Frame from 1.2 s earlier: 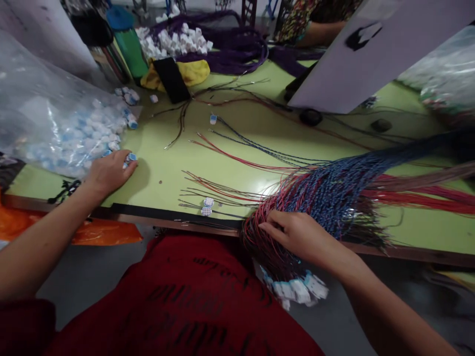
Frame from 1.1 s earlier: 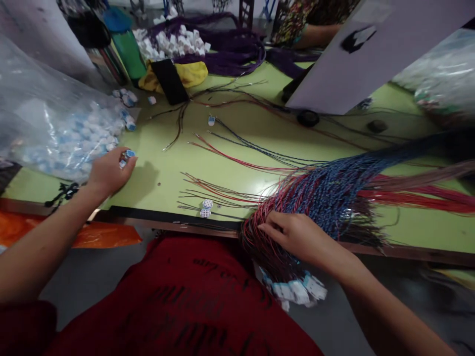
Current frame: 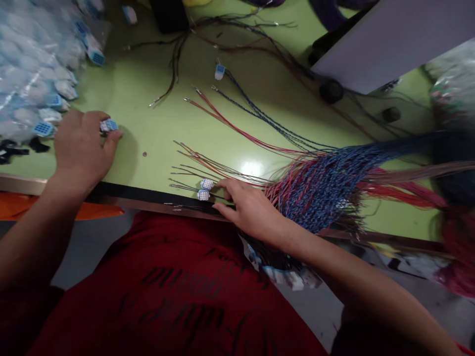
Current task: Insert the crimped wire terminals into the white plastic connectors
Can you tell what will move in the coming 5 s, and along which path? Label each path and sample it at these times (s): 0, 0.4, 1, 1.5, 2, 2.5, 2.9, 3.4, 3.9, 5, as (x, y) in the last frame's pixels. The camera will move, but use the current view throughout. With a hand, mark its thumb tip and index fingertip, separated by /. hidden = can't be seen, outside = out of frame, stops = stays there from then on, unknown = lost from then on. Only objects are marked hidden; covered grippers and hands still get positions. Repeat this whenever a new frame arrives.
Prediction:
white and blue plastic connector: (110, 126) (94, 133) (81, 147) stops
white and blue plastic connector: hidden hidden (186, 220) (148, 177) (117, 142) stops
bunch of white and blue connectors: (205, 190) (204, 190) (213, 203) (221, 188) (184, 209) (140, 201) (133, 195) (178, 201) (186, 204) (195, 207)
black crimped wire: hidden hidden hidden hidden hidden (204, 210) (200, 210) (206, 236) (214, 199) (213, 205)
left hand: (123, 131)/(114, 116) (107, 133)/(103, 127) (190, 196)/(204, 195) (125, 150)/(137, 131) (183, 200)/(193, 191) (143, 193)/(158, 186) (135, 184)/(144, 176) (178, 190)/(185, 183) (190, 198)/(196, 190) (199, 199)/(203, 193)
right hand: (218, 202)/(216, 189) (196, 199)/(202, 175) (212, 212)/(205, 190) (216, 193)/(214, 178) (217, 208)/(210, 200) (228, 210)/(227, 215) (227, 210)/(225, 215) (213, 228)/(213, 234) (221, 197)/(218, 200) (218, 204)/(215, 212)

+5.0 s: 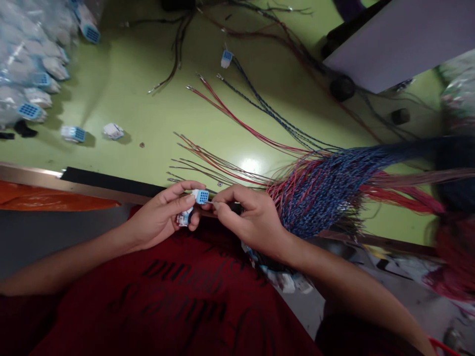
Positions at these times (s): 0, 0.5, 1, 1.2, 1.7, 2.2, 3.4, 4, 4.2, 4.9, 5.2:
bunch of white and blue connectors: (194, 204) (195, 202) (192, 208) (193, 208) (186, 212) (186, 213) (185, 203) (189, 204) stops
black crimped wire: (214, 203) (212, 202) (207, 205) (207, 206) (210, 215) (210, 214) hidden hidden hidden hidden hidden
black crimped wire: hidden hidden (191, 183) (191, 183) (201, 190) (204, 191) (209, 196) (209, 205) (207, 203) (207, 200) (213, 201)
left hand: (200, 196)/(203, 189) (201, 201)/(203, 191) (199, 204)/(201, 196) (200, 206)/(201, 198) (192, 207)/(196, 203) (192, 207)/(195, 203) (193, 194)/(195, 190) (195, 198)/(197, 192) (194, 200)/(198, 193) (196, 202)/(200, 195) (194, 195)/(198, 191)
right hand: (219, 202)/(216, 210) (217, 200)/(214, 210) (210, 206)/(211, 215) (208, 207)/(208, 217) (225, 190)/(222, 195) (228, 195)/(224, 201) (214, 195)/(213, 201) (213, 203)/(210, 214) (210, 201)/(206, 212) (203, 203)/(208, 209) (223, 182)/(220, 188)

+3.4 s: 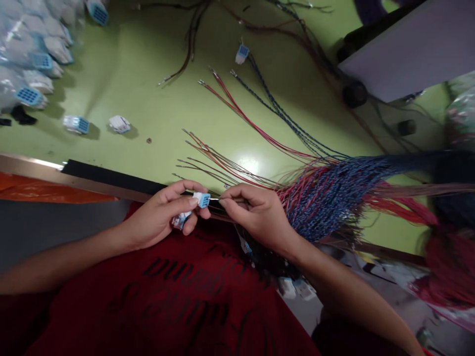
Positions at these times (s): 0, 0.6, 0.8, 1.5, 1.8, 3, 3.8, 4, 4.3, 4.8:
bunch of white and blue connectors: (194, 206) (198, 207) (198, 205) (201, 207) (198, 204) (197, 193) (199, 196) (200, 197) (200, 196) (201, 191)
black crimped wire: hidden hidden hidden (211, 174) (213, 172) (220, 189) (214, 191) (216, 194) (218, 192) (229, 191)
left hand: (203, 198)/(205, 193) (205, 202)/(206, 194) (203, 203)/(207, 196) (205, 205)/(208, 198) (203, 198)/(207, 193) (203, 185)/(207, 180) (210, 188)/(208, 187) (211, 189)/(208, 188) (211, 187)/(209, 186) (210, 183)/(212, 180)
right hand: (223, 199)/(222, 205) (222, 207)/(218, 218) (218, 205)/(214, 216) (212, 206)/(216, 213) (231, 185)/(228, 191) (225, 189)/(221, 196) (218, 195)/(213, 200) (219, 196)/(217, 202) (225, 187)/(221, 195) (249, 173)/(244, 178)

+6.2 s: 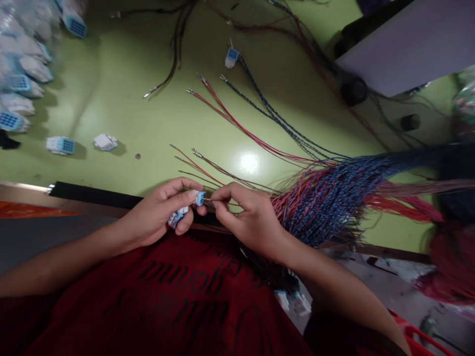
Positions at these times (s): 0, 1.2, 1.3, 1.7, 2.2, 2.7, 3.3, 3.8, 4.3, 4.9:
bunch of white and blue connectors: (191, 205) (197, 206) (196, 205) (206, 208) (198, 209) (203, 203) stops
brown crimped wire: (221, 171) (227, 172) (225, 172) (231, 182) (240, 171) (263, 146) (226, 191) (219, 197) stops
left hand: (199, 193)/(201, 190) (209, 193)/(204, 194) (209, 193)/(205, 193) (217, 196)/(215, 195) (209, 200)/(209, 199) (215, 193)/(214, 192) (209, 188)/(210, 185) (208, 189)/(209, 187) (211, 193)/(211, 190) (214, 193)/(211, 191)
right hand: (218, 200)/(212, 204) (242, 179)/(238, 185) (248, 178)/(244, 185) (246, 181)/(240, 184) (262, 184)/(254, 186) (267, 168)/(269, 171) (228, 192)/(226, 196) (226, 199)/(224, 205) (223, 199)/(221, 207) (218, 196)/(215, 203)

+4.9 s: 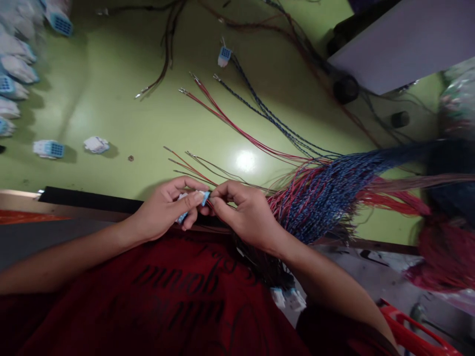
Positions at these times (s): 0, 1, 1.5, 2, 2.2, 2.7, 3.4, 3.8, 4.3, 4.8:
bunch of white and blue connectors: (195, 203) (202, 190) (202, 173) (202, 178) stops
brown crimped wire: (211, 200) (227, 200) (230, 187) (231, 195) (230, 195) (230, 194) hidden hidden hidden hidden
red crimped wire: (235, 129) (235, 129) (237, 126) (239, 130) (236, 128) (242, 151) (228, 170) (223, 173) (218, 176) (217, 175)
left hand: (208, 194)/(206, 192) (218, 181)/(212, 179) (217, 159)/(214, 161) (217, 166)/(216, 167) (219, 167)/(216, 168) (218, 166)/(216, 168) (213, 167)/(215, 167) (214, 168)/(215, 168) (215, 174)/(215, 174) (218, 172)/(215, 173)
right hand: (213, 197)/(210, 205) (231, 167)/(227, 175) (256, 138)/(248, 140) (262, 138)/(254, 140) (257, 139)/(251, 140) (261, 154)/(259, 155) (233, 171)/(229, 180) (229, 175)/(223, 184) (221, 177)/(217, 188) (217, 178)/(216, 185)

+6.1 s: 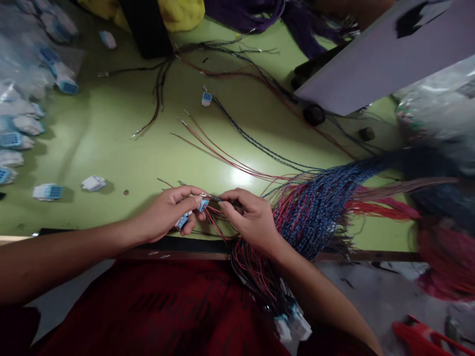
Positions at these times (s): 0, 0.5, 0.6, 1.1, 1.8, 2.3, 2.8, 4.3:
bunch of white and blue connectors: (193, 211) (192, 213) (193, 214) (189, 209) (189, 213) (194, 200) (194, 208) (199, 206)
red crimped wire: (217, 215) (216, 219) (216, 219) (213, 235) (211, 238) (212, 220) (212, 230) (221, 218)
blue and black twisted wire: (220, 199) (218, 200) (219, 201) (218, 214) (214, 215) (222, 197) (216, 204) (224, 200)
left hand: (205, 198)/(210, 200) (208, 197)/(207, 205) (208, 198)/(207, 206) (208, 208)/(208, 212) (205, 208)/(210, 211) (207, 200)/(206, 193) (206, 202)/(204, 209) (210, 199)/(211, 197)
right hand: (222, 200)/(218, 201) (224, 202)/(220, 204) (224, 202)/(221, 205) (221, 216)/(223, 222) (216, 216)/(218, 222) (227, 198)/(225, 202) (220, 205)/(222, 209) (223, 204)/(221, 210)

